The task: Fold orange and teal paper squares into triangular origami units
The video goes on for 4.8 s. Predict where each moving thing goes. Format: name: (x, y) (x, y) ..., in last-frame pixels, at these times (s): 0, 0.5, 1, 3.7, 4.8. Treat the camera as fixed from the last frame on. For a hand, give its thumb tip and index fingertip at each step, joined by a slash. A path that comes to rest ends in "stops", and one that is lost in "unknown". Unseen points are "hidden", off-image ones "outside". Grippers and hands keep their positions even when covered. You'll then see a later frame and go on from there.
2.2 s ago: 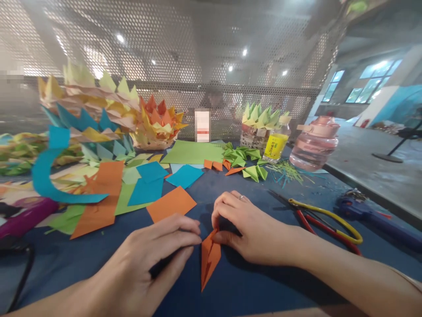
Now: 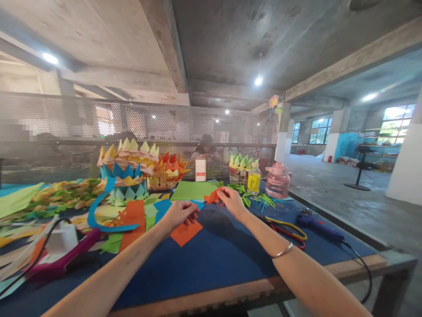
orange paper square: (186, 232) (186, 232) (186, 232) (199, 200) (199, 204)
right hand: (215, 190)/(215, 188) (223, 188)/(224, 186) (214, 202)/(214, 199) (205, 200)/(205, 199) (203, 202)/(203, 202)

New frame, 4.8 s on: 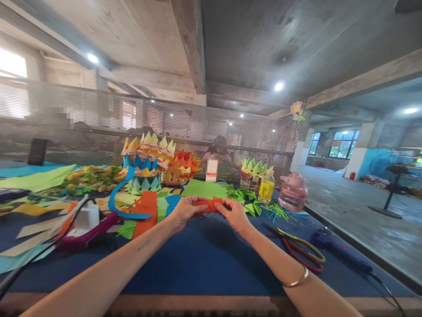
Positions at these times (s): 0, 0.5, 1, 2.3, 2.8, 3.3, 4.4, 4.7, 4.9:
orange paper square: (210, 205) (209, 204) (208, 204) (208, 204) (205, 203) (209, 209) (218, 205) (212, 209) (209, 211)
right hand: (214, 203)/(214, 204) (215, 202)/(215, 203) (215, 202)/(215, 202) (214, 209)/(214, 207) (217, 209)/(217, 206) (210, 216)/(209, 214) (218, 211)/(217, 208) (213, 215)/(213, 212) (209, 218)/(209, 216)

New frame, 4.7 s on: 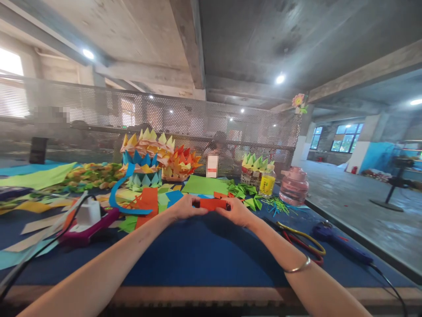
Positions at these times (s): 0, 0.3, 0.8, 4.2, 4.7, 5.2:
right hand: (214, 210)/(214, 208) (210, 213)/(210, 211) (212, 211)/(211, 209) (214, 203)/(216, 198) (215, 204)/(213, 205) (214, 209)/(211, 216)

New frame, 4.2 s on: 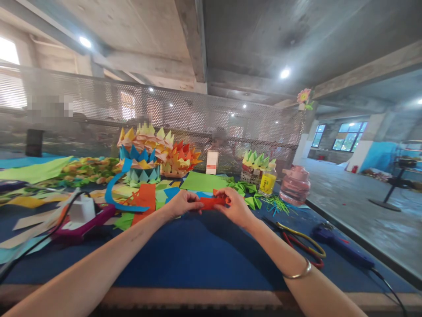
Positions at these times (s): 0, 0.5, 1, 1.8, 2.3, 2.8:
orange paper square: (212, 202) (211, 199) (216, 202) (207, 191) (210, 192) (211, 189)
right hand: (213, 202)/(215, 196) (214, 202)/(212, 203) (213, 208)/(209, 214) (211, 201)/(209, 201) (213, 199)/(215, 202) (213, 198)/(215, 202)

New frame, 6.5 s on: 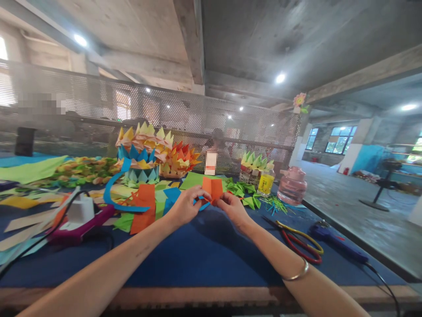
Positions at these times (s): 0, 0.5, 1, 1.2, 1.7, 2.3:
right hand: (212, 198)/(211, 197) (210, 202)/(209, 203) (207, 206)/(207, 207) stops

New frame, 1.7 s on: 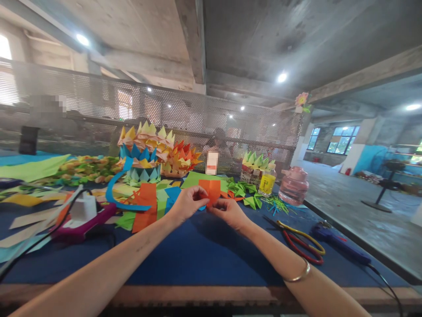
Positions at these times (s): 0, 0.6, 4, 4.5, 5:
right hand: (207, 207)/(208, 210) (208, 207)/(209, 210) (213, 198)/(214, 201) (212, 198)/(215, 201) (213, 195)/(215, 194)

